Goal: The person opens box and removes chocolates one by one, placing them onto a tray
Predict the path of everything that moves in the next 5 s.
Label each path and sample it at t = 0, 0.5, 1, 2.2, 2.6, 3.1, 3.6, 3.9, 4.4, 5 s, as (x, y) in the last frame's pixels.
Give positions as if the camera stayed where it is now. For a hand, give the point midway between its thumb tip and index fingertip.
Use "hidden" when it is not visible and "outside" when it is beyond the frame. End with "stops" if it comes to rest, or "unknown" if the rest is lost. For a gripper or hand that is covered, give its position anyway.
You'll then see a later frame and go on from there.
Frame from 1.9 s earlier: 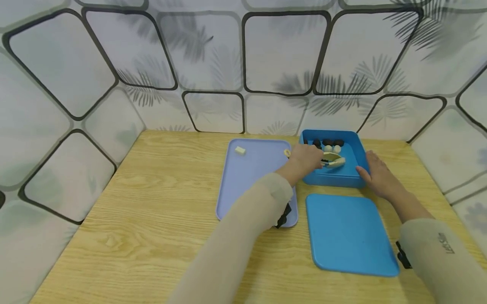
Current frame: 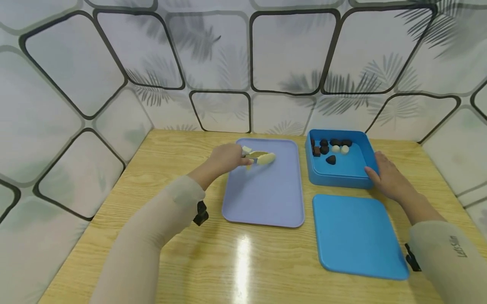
cream-tipped tongs: (251, 157) (251, 157) (249, 151) (246, 147) (252, 144) (268, 145) (288, 148) (303, 147) (316, 149) (323, 152)
oval white chocolate: (271, 157) (265, 154) (259, 150) stops
left hand: (245, 164) (244, 165) (243, 160) (239, 156) (249, 146) (264, 147) (284, 151) (298, 152) (309, 147) (317, 161)

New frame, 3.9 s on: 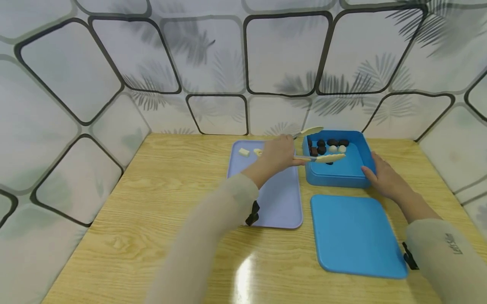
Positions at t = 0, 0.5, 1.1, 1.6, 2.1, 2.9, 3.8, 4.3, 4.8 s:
cream-tipped tongs: (300, 148) (313, 149) (320, 153) (319, 155) (319, 155) (330, 154) (304, 148) (286, 152) (259, 158)
round white chocolate: (333, 149) (333, 149) (333, 149) (333, 149) (333, 149) (335, 155) (331, 148) (319, 150) (292, 153)
left hand: (294, 153) (305, 148) (314, 161) (314, 163) (314, 162) (319, 156) (297, 154) (281, 156) (256, 161)

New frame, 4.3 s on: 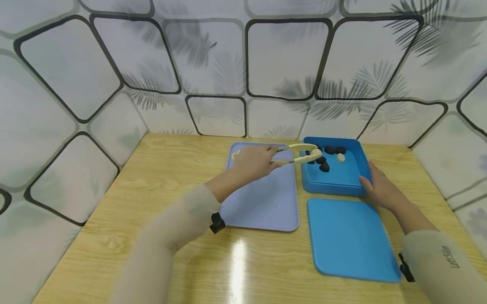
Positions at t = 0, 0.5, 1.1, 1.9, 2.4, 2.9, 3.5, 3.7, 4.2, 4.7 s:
cream-tipped tongs: (285, 155) (257, 160) (245, 160) (246, 157) (245, 148) (256, 146) (275, 146) (283, 146) (306, 152) (317, 156)
round white chocolate: (317, 153) (291, 156) (272, 155) (268, 153) hidden hidden hidden hidden hidden (268, 153)
left hand: (279, 158) (255, 162) (242, 162) (241, 160) (242, 151) (254, 146) (273, 147) (279, 147) (301, 155) (313, 160)

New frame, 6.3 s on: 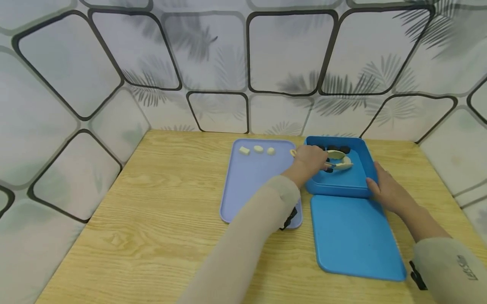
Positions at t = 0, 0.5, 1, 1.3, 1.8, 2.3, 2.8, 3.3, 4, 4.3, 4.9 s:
cream-tipped tongs: (329, 160) (322, 152) (302, 143) (281, 143) (264, 148) (260, 153) (261, 153) (260, 151) (284, 147) (299, 147) (312, 155)
round white chocolate: (346, 160) (350, 152) (335, 141) (317, 138) (295, 146) (287, 152) stops
left hand: (322, 167) (316, 156) (296, 148) (278, 147) (260, 153) (255, 158) (257, 156) (257, 152) (280, 148) (292, 152) (307, 148)

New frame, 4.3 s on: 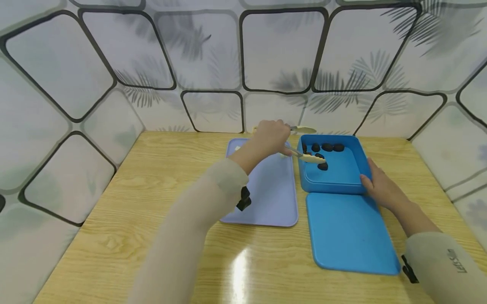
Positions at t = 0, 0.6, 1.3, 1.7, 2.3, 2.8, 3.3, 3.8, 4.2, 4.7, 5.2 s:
cream-tipped tongs: (294, 143) (307, 151) (306, 149) (305, 145) (278, 143) (254, 154) (221, 162) (209, 161) (211, 160) (213, 163) (238, 157)
rectangular brown chocolate: hidden hidden hidden hidden (302, 149) (284, 156) (251, 162) (234, 161) stops
left hand: (287, 148) (302, 144) (298, 145) (296, 147) (266, 151) (248, 158) (217, 167) (204, 167) (206, 164) (213, 164) (235, 159)

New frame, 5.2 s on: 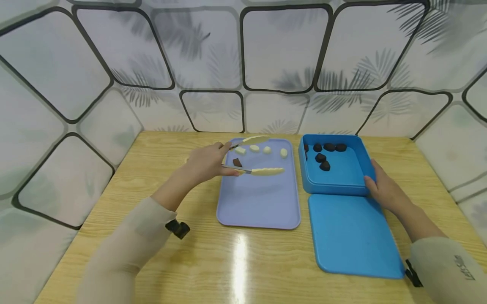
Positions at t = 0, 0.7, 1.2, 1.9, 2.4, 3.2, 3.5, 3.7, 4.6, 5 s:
cream-tipped tongs: (238, 158) (276, 145) (302, 142) (318, 147) (318, 150) (316, 150) (305, 147) (298, 146) (244, 159) (228, 165)
round dark chocolate: (317, 147) (317, 147) (317, 147) hidden hidden (329, 157) (327, 153) (323, 151) (276, 161) (260, 167)
left hand: (236, 160) (270, 146) (293, 150) (310, 153) (311, 155) (309, 157) (297, 156) (288, 157) (237, 168) (222, 173)

